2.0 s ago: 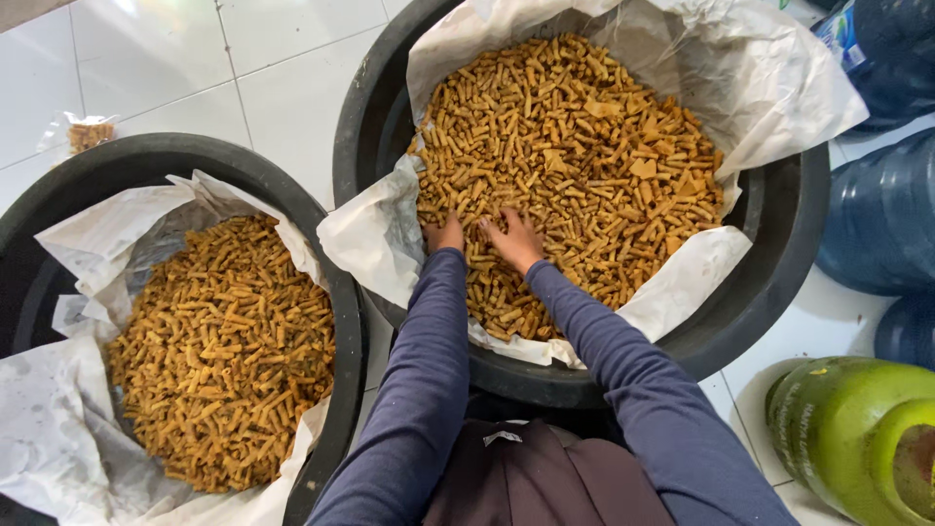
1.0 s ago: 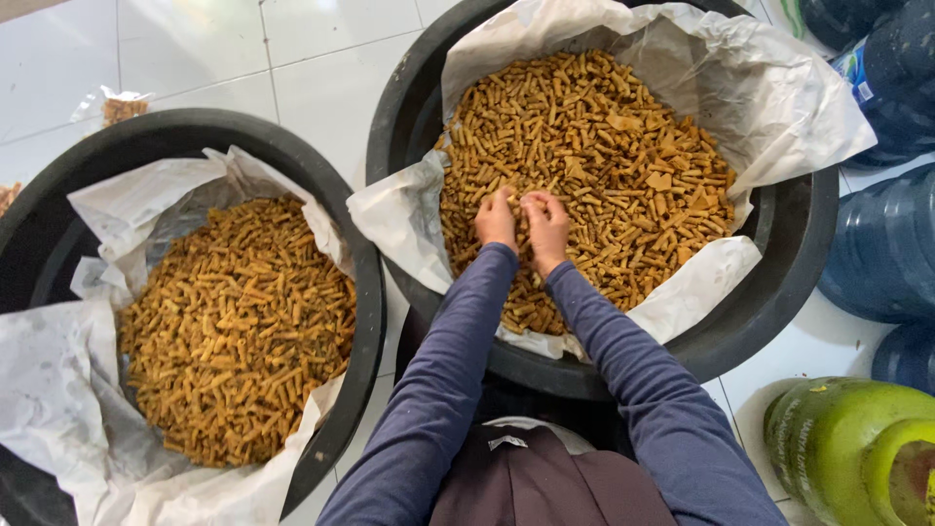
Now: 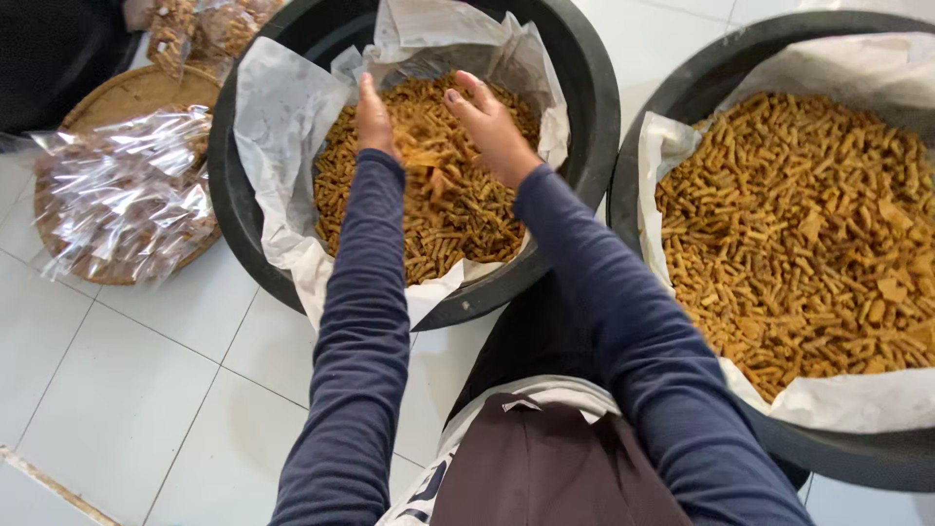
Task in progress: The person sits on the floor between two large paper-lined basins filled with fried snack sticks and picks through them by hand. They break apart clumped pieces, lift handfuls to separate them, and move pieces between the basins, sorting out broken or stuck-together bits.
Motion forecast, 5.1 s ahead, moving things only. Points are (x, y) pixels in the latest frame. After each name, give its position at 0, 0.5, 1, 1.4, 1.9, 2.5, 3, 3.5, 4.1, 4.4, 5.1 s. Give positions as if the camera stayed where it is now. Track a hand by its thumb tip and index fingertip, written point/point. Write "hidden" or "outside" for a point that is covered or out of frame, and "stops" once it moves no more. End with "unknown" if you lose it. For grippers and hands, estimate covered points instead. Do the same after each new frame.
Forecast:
handful of fried snack sticks: hidden hidden hidden hidden hidden hidden hidden hidden (696, 300) (697, 300) (728, 282)
left hand: (360, 65)/(365, 71) (580, 49)/(571, 40) (767, 213)/(744, 192) (713, 265)/(685, 239) (696, 259)/(667, 241) (694, 261)/(660, 253) (704, 264)/(666, 266) (713, 266)/(683, 272) (708, 265)/(683, 276) (720, 273)/(699, 276) (743, 243)/(733, 257)
right hand: (449, 96)/(456, 75) (810, 172)/(801, 172) (755, 290)/(798, 296) (709, 294)/(755, 305) (698, 306)/(730, 317) (700, 311)/(729, 316) (697, 307)/(706, 306) (700, 303)/(712, 307) (711, 299)/(715, 310) (711, 298)/(721, 309) (752, 266)/(757, 269)

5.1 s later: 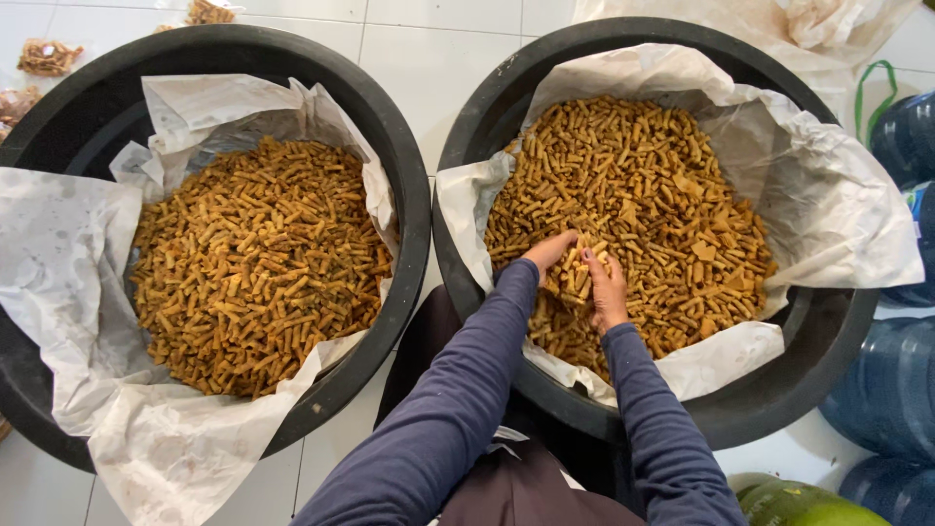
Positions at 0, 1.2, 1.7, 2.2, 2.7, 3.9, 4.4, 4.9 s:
handful of fried snack sticks: (573, 273) (362, 151) (231, 288) hidden hidden hidden hidden hidden
left hand: (578, 233)/(578, 244) (346, 79)/(383, 92) (222, 201)/(222, 215) (473, 120)/(464, 99) (542, 204)/(506, 197) (540, 225)/(506, 220) (549, 232)/(520, 235) (555, 248)/(525, 242)
right hand: (587, 253)/(598, 251) (379, 103)/(383, 89) (220, 282)/(220, 239) (621, 207)/(624, 200) (626, 194)/(657, 181) (567, 272)/(599, 265) stops

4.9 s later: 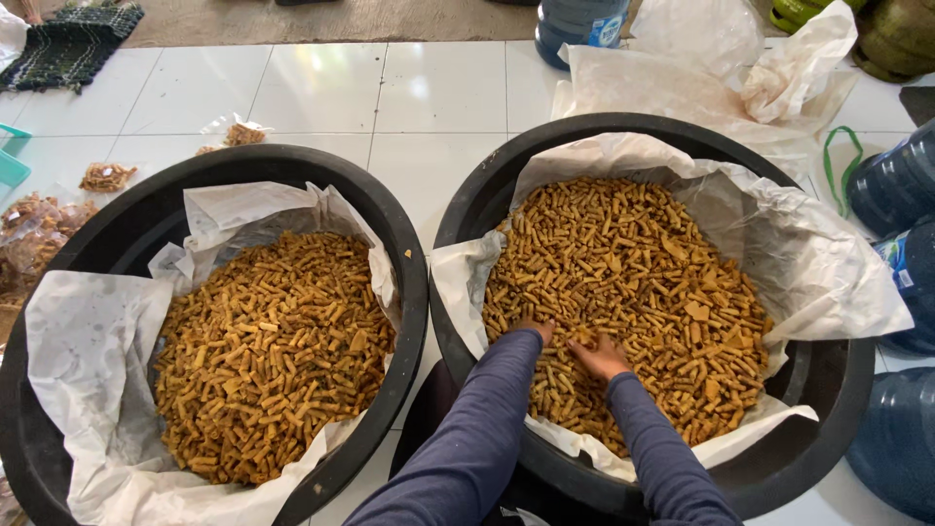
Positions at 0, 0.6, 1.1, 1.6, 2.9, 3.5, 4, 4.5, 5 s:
handful of fried snack sticks: hidden (559, 360) (559, 348) (570, 335) hidden hidden hidden hidden hidden
left hand: (556, 319)/(527, 315) (551, 325)/(541, 346) (550, 315)/(525, 322) (557, 298)/(544, 304) (260, 245)/(253, 244) (538, 255)/(526, 251) (493, 286)/(508, 285) (496, 287)/(514, 288) (486, 301)/(500, 308)
right hand: (563, 341)/(597, 331) (564, 344)/(573, 352) (568, 329)/(582, 330) (580, 314)/(585, 309) (342, 314)/(334, 299) (692, 293)/(690, 292) (650, 219)/(675, 208) (593, 288)/(583, 269) (542, 268)/(561, 243)

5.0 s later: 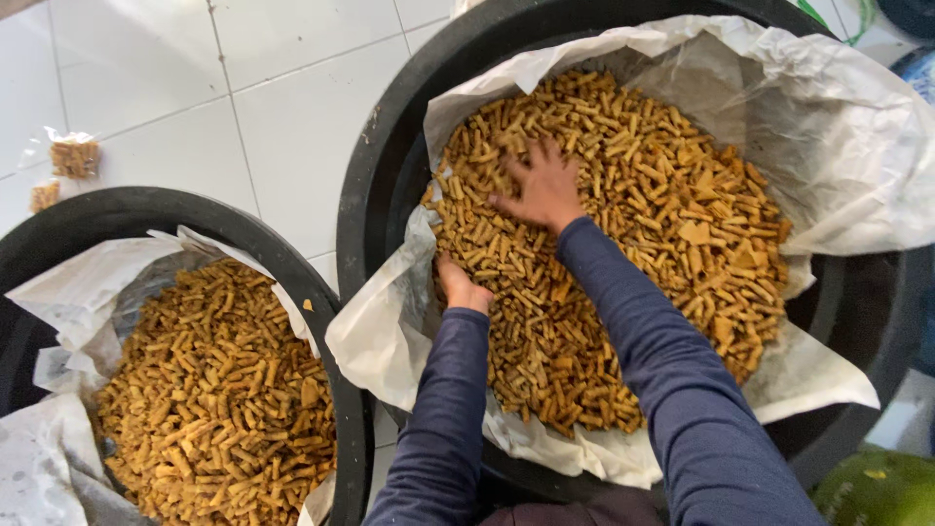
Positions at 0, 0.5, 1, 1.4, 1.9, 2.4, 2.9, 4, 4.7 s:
left hand: (441, 252)/(462, 249) (456, 258)/(445, 285) (458, 254)/(439, 272) (460, 256)/(438, 270) (465, 247)/(433, 262) (467, 239)/(429, 257) (463, 236)/(429, 258) (468, 228)/(455, 240) (473, 233)/(471, 234)
right hand: (490, 200)/(506, 157) (553, 230)/(561, 190) (508, 243)/(533, 205) (606, 209)/(618, 192) (580, 233)/(595, 223) (574, 239)/(587, 234) (573, 242)/(577, 234) (581, 245)/(572, 239) (551, 248)/(554, 239)

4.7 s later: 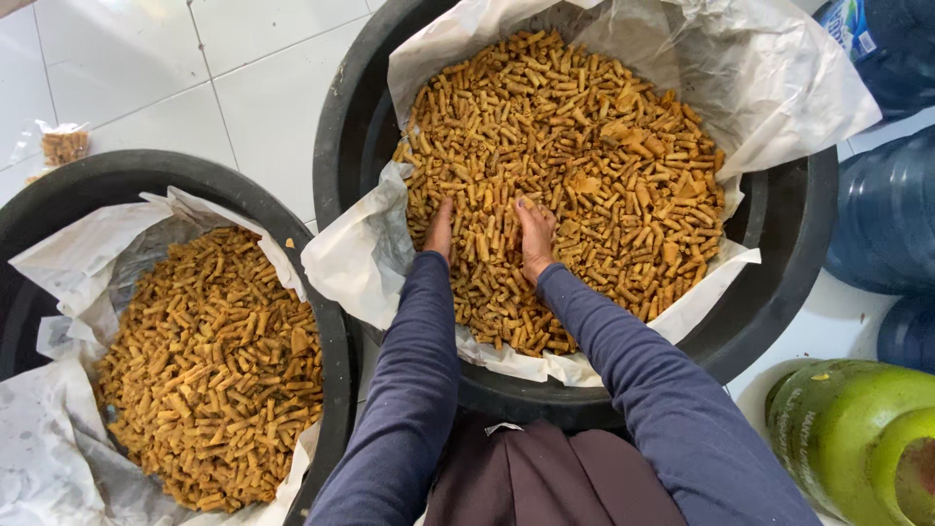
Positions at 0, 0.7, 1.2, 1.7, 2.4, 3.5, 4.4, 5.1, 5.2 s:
handful of fried snack sticks: (485, 237) (499, 205) (513, 208) (492, 174) (169, 353) hidden hidden hidden hidden
left hand: (447, 193)/(447, 198) (465, 179)/(476, 172) (475, 179)/(485, 174) (443, 145)/(457, 136) (44, 353)/(71, 327) (423, 201)/(428, 205) (425, 208)/(429, 222) (455, 185)/(449, 206) (454, 184)/(446, 205)
right hand: (518, 198)/(524, 195) (528, 178)/(520, 169) (540, 176)/(524, 172) (524, 137)/(501, 136) (101, 326)/(122, 295) (599, 133)/(603, 125) (513, 227)/(510, 218) (563, 191)/(567, 194) (553, 198)/(553, 193)

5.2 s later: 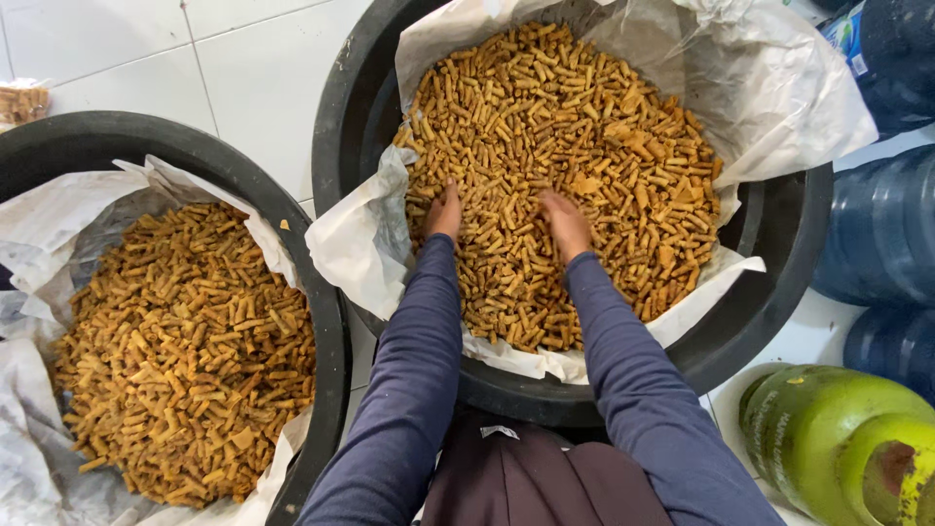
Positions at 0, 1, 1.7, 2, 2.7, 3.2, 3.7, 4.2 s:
handful of fried snack sticks: hidden (491, 219) (503, 181) (515, 174) (106, 240) hidden hidden hidden
left hand: (449, 175)/(438, 196) (472, 175)/(470, 178) (471, 158)/(483, 152) (479, 149)/(495, 140) (24, 248)/(55, 215) outside/(15, 305) (395, 137)/(406, 121) (456, 207)/(443, 225)
right hand: (549, 195)/(548, 190) (511, 178)/(518, 169) (532, 159)/(529, 147) (546, 151)/(542, 137) (66, 196)/(49, 183) (170, 253)/(149, 240) (586, 170)/(587, 178) (555, 228)/(578, 229)

